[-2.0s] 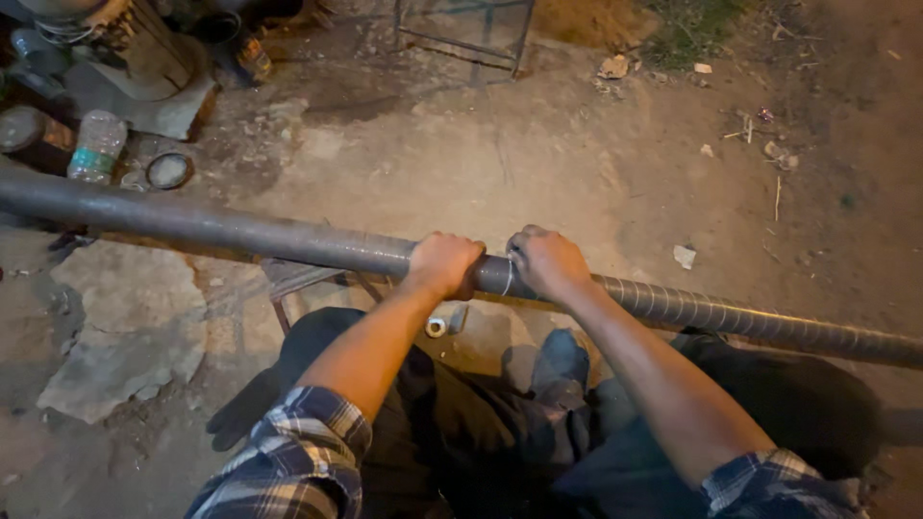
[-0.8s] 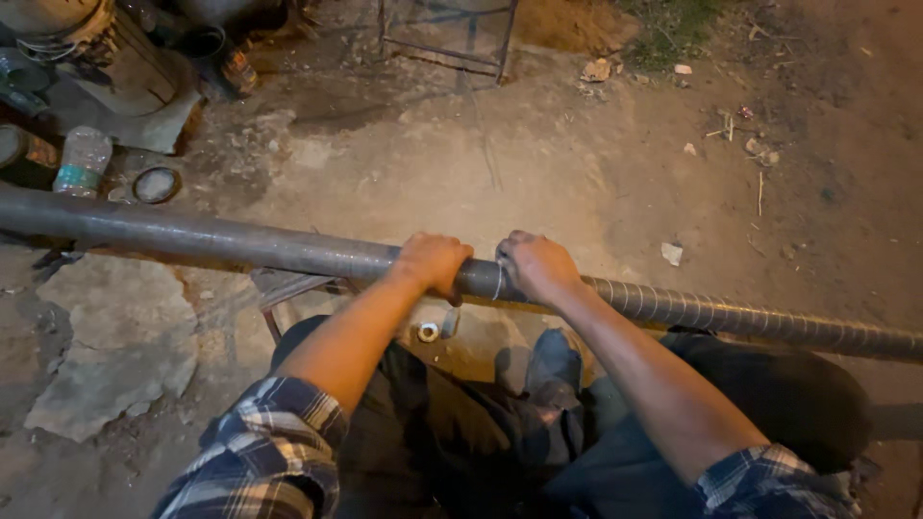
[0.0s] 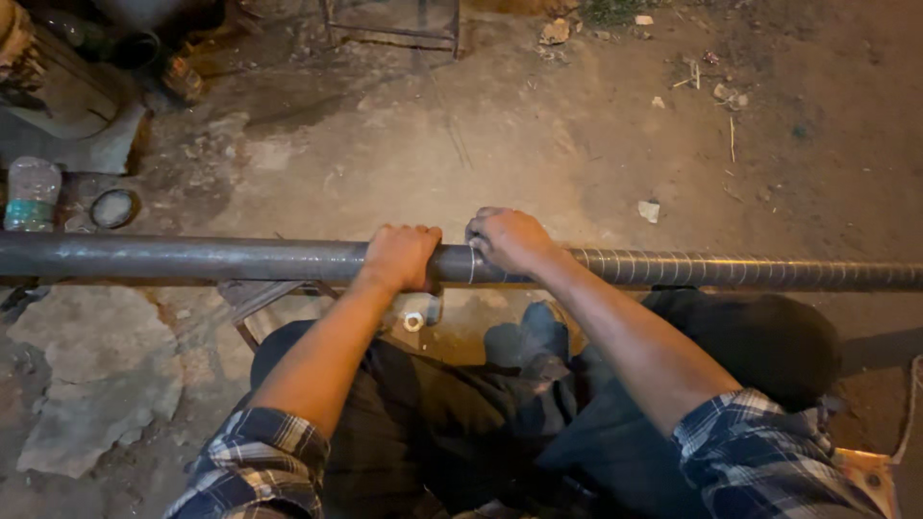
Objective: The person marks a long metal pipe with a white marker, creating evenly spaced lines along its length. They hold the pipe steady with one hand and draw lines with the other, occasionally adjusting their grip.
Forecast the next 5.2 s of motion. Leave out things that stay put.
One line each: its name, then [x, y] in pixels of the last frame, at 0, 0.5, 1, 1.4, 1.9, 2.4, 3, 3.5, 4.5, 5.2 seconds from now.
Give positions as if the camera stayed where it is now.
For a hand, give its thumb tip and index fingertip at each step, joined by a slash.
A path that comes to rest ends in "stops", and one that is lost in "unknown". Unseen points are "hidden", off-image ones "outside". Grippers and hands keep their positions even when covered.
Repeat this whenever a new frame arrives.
small white marker: [472, 244] [475, 242] [477, 245] [477, 243] [478, 243] [480, 247] [479, 248] [488, 248] [527, 249] hidden
left hand: [430, 288]/[432, 245] [431, 262]/[438, 247] [431, 287]/[434, 256] [440, 291]/[441, 248] [437, 261]/[441, 250] [431, 283]/[437, 262] [440, 296]/[444, 257] [438, 269]/[443, 255] [437, 266]/[442, 248] [424, 279]/[432, 257]
right hand: [469, 243]/[467, 238] [470, 241]/[467, 236] [477, 246]/[474, 240] [476, 243]/[473, 236] [479, 243]/[475, 239] [482, 251]/[481, 244] [482, 253]/[481, 244] [488, 235]/[481, 222] [537, 262]/[531, 243] [483, 337]/[483, 334]

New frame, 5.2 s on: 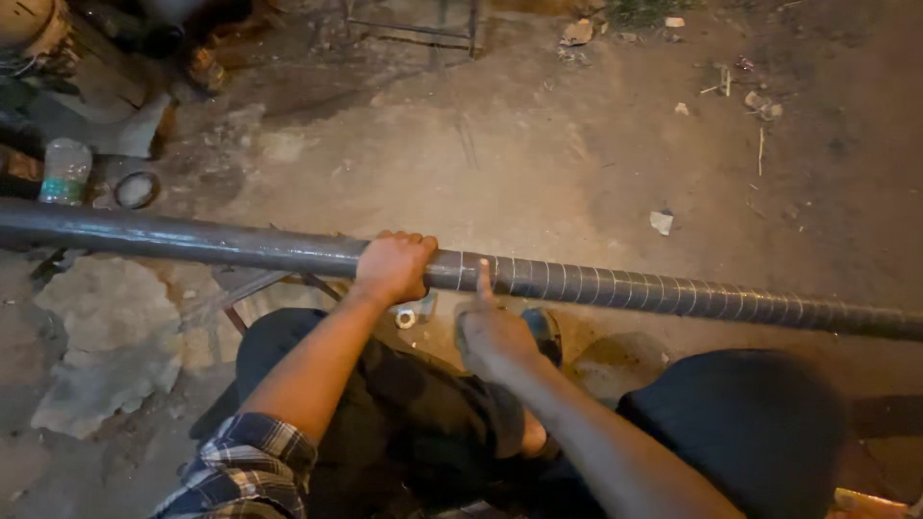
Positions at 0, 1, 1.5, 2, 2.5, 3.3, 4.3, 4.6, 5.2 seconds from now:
long grey metal pipe: [453, 270] [479, 274] [482, 273] [489, 272] [493, 271] [497, 271] [486, 273] [483, 273] [479, 270]
left hand: [417, 277]/[426, 255] [465, 271]/[468, 251] [462, 281]/[465, 265] [467, 272]/[466, 258] [465, 274]/[469, 255] [471, 271]/[474, 249] [454, 295]/[459, 273] [457, 297]/[461, 273] [453, 283]/[454, 259]
right hand: [469, 340]/[470, 336] [475, 330]/[483, 331] [484, 328]/[489, 286] [486, 318]/[489, 313] [563, 234]/[561, 231] [539, 298]/[535, 261] [543, 291]/[543, 278] [543, 285]/[541, 275] [541, 297]/[543, 277]

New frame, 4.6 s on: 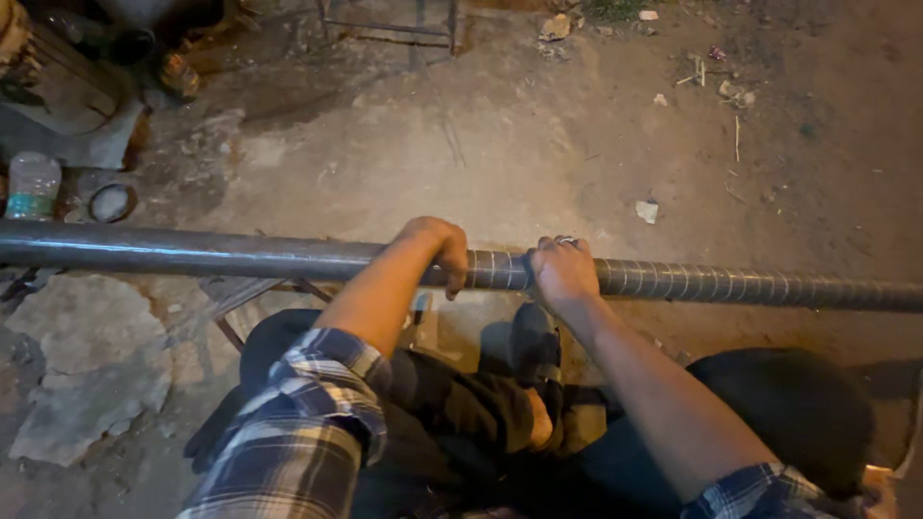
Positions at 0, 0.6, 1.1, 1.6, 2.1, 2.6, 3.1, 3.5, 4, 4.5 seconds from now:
long grey metal pipe: [477, 270] [472, 267] [458, 268] [462, 267] stops
left hand: [453, 295]/[455, 271] [448, 282]/[448, 257] [432, 301]/[442, 249] [444, 298]/[446, 256] [443, 300]/[449, 247] [448, 295]/[449, 251] [443, 298]/[443, 249] [448, 297]/[451, 251] [447, 296]/[443, 260] [436, 270]/[445, 255]

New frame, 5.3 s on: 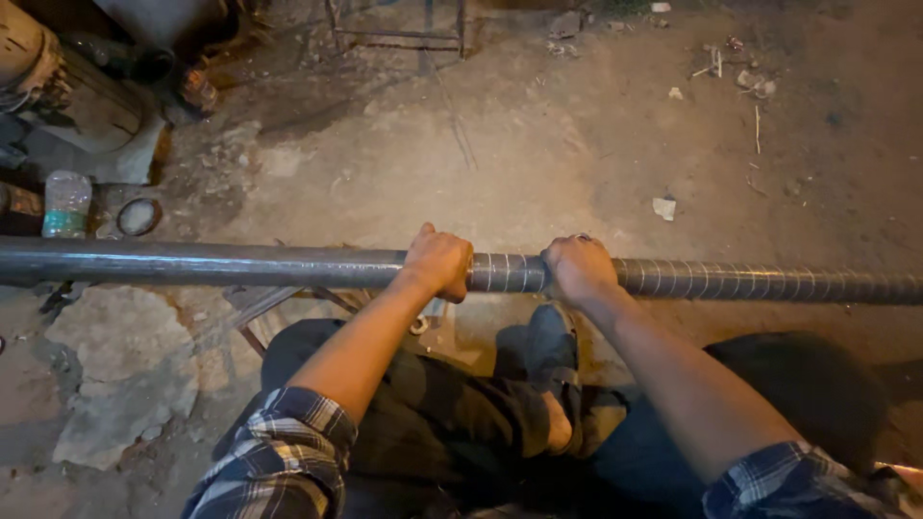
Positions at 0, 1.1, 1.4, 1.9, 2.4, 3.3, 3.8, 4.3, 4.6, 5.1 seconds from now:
long grey metal pipe: [479, 272] [481, 270] [482, 271] [471, 269] [471, 270] [474, 281] [457, 305] [470, 286] [467, 283] [474, 279]
small white marker: [581, 236] [579, 235] hidden hidden hidden hidden [587, 230] [555, 237] [565, 207] [589, 201]
left hand: [449, 287]/[454, 275] [452, 298]/[454, 275] [454, 297]/[458, 270] [441, 277]/[453, 254] [453, 279]/[469, 248] [443, 297]/[453, 266] [431, 326]/[438, 281] [444, 310]/[449, 273] [445, 294]/[453, 269] [448, 284]/[458, 263]
right hand: [549, 291]/[547, 262] [547, 291]/[542, 251] [547, 293]/[540, 249] [544, 291]/[538, 244] [553, 262]/[550, 194] [543, 253]/[540, 199] [545, 243]/[538, 207] [516, 259]/[504, 197] [525, 231]/[570, 125] [646, 171]/[697, 161]

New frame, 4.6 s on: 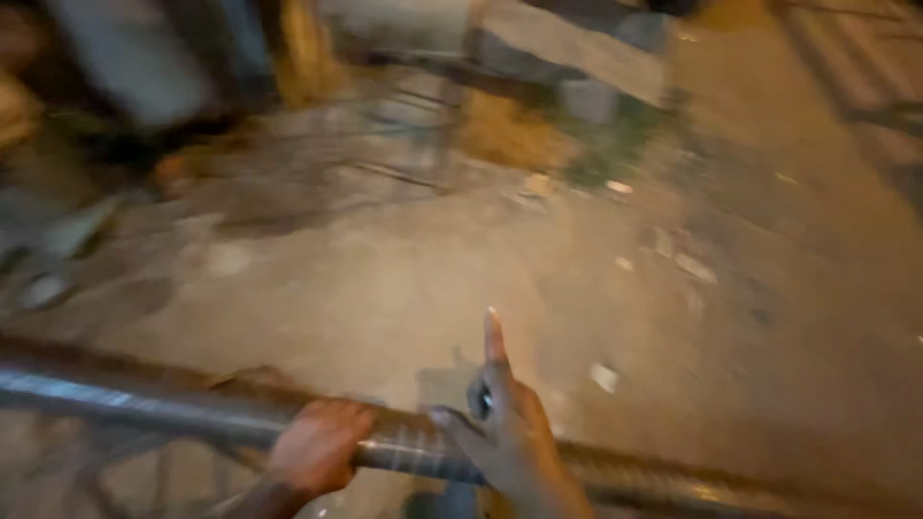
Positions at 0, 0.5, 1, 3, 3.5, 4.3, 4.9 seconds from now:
long grey metal pipe: [384, 440] [392, 437] [407, 436] stops
small white marker: [486, 401] [513, 397] [537, 393] hidden [484, 413] [476, 377] [486, 385]
left hand: [356, 449]/[372, 421] [362, 437]/[378, 415] [376, 439]/[388, 420] [370, 450]/[380, 399] [376, 454]/[353, 445] [381, 441]/[368, 428] [388, 434]/[373, 424]
right hand: [442, 416]/[503, 318] [559, 402]/[605, 413] [504, 389]/[594, 339] [689, 307]/[813, 242] [445, 415]/[473, 339] [471, 358]/[462, 329] [476, 365]/[465, 342]

